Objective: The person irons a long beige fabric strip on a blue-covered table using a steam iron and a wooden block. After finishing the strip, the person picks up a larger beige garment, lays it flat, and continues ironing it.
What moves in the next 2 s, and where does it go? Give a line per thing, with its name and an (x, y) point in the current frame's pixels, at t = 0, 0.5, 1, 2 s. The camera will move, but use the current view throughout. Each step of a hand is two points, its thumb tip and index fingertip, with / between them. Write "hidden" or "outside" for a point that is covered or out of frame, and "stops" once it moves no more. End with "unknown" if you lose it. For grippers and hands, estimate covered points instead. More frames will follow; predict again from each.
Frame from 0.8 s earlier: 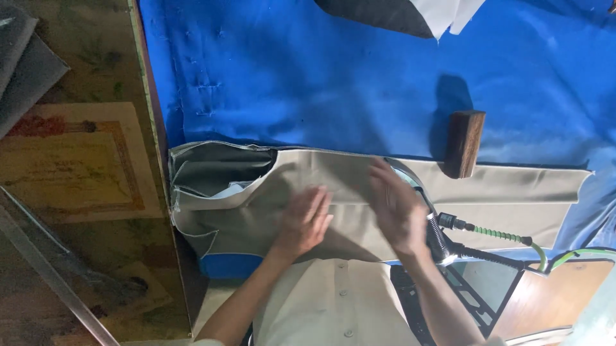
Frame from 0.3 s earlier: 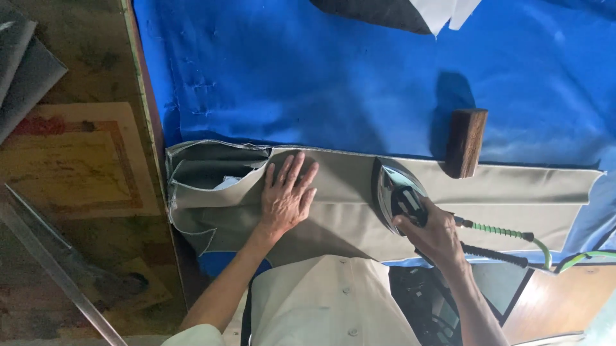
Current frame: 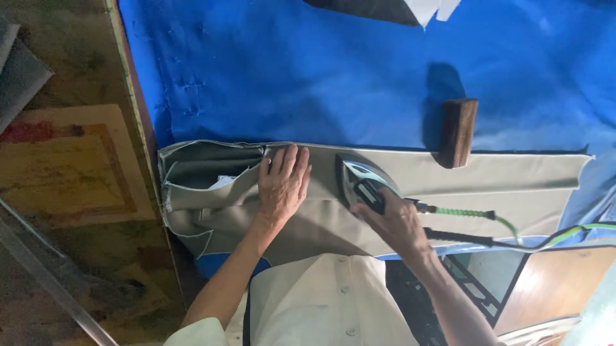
steam iron: (372, 195) (376, 196) (315, 190) (281, 191)
left hand: (310, 169)/(308, 151) (311, 167)/(319, 150) (280, 147)/(282, 143) (279, 222)/(273, 195)
right hand: (352, 210)/(377, 199) (367, 190)/(380, 203) (292, 190)/(317, 195) (275, 179)/(286, 197)

